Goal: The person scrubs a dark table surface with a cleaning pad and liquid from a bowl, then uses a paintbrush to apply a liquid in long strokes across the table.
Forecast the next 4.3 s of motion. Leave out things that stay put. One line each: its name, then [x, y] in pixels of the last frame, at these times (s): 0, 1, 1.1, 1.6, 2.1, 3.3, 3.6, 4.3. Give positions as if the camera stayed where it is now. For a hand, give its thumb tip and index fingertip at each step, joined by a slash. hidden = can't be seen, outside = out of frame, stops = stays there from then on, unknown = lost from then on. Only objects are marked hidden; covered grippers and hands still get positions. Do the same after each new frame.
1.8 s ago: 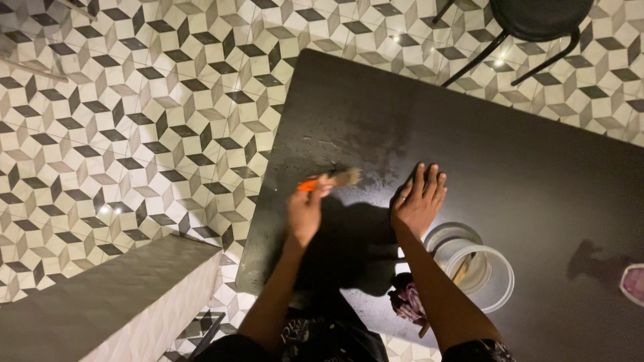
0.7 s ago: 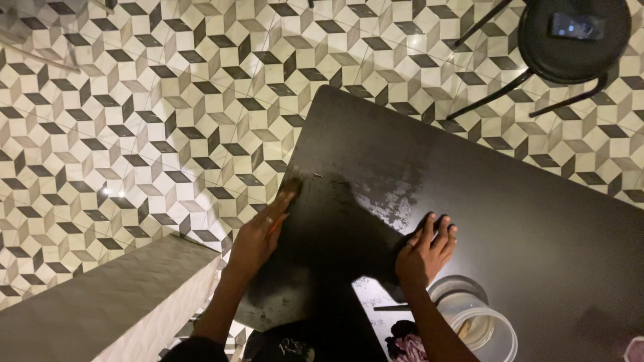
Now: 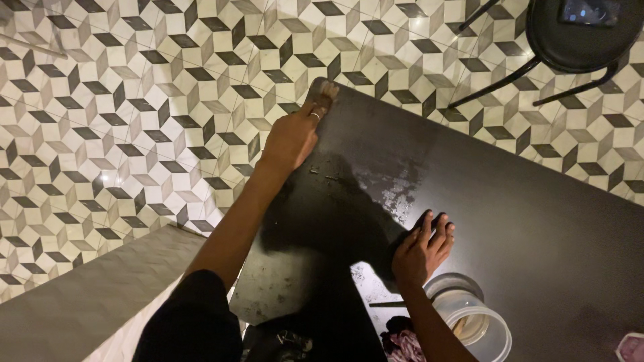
orange-handled paintbrush: [320, 105] [304, 199] [309, 187] [343, 109] [323, 178] [360, 118] [359, 122] [326, 228]
left hand: [307, 131]/[313, 115] [289, 227]/[301, 208] [296, 210]/[303, 195] [334, 119]/[341, 115] [312, 200]/[320, 185] [353, 130]/[361, 123] [352, 136]/[362, 129] [317, 250]/[324, 236]
right hand: [416, 231]/[430, 213] [416, 235]/[431, 214] [416, 234]/[431, 214] [415, 235]/[431, 214] [412, 240]/[432, 215] [415, 237]/[431, 214] [410, 243]/[432, 215] [415, 239]/[433, 216]

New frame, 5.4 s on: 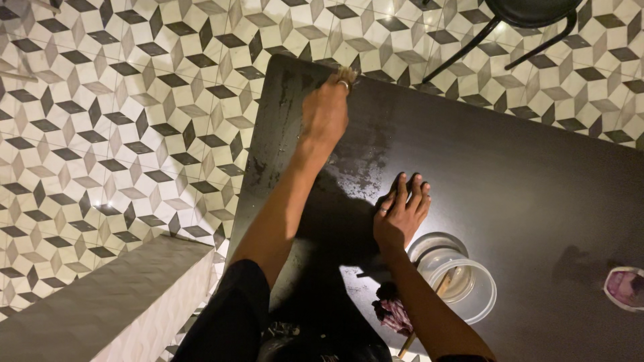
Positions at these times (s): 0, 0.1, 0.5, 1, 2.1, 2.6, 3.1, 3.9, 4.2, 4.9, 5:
orange-handled paintbrush: [341, 84] [339, 97] [322, 180] [326, 194] [351, 165] [352, 208] [382, 124] [379, 167] [367, 204] [354, 224] [350, 221]
left hand: [338, 97]/[343, 90] [335, 107]/[339, 99] [313, 199]/[315, 182] [318, 214]/[320, 202] [344, 185]/[346, 175] [347, 226]/[348, 221] [371, 139]/[378, 128] [368, 184]/[373, 174] [360, 222]/[362, 213] [347, 230]/[352, 227] [341, 225]/[345, 223]
right hand: [387, 205]/[403, 176] [387, 207]/[404, 175] [387, 207]/[404, 176] [388, 208]/[405, 176] [388, 207]/[406, 177] [391, 202]/[407, 176] [389, 207]/[407, 177] [394, 202]/[407, 178] [395, 198]/[405, 180] [360, 257]/[375, 243] [336, 264]/[348, 247]

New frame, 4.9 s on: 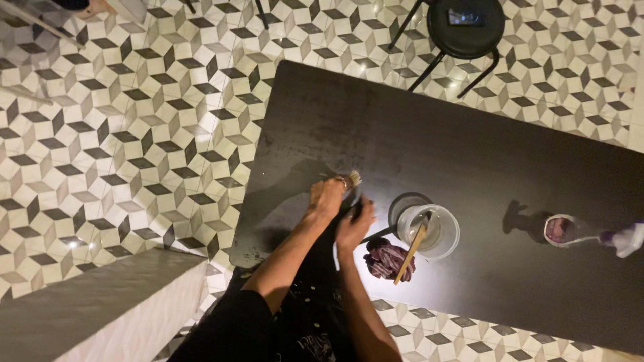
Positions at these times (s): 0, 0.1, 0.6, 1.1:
orange-handled paintbrush: [345, 183] [342, 181] [293, 167] [224, 157]
left hand: [340, 187]/[344, 186] [335, 184]/[338, 184] [288, 165]/[286, 168] [217, 161]/[225, 157]
right hand: [352, 208]/[362, 196] [332, 216]/[342, 200] [301, 220]/[305, 203] [298, 222]/[306, 204]

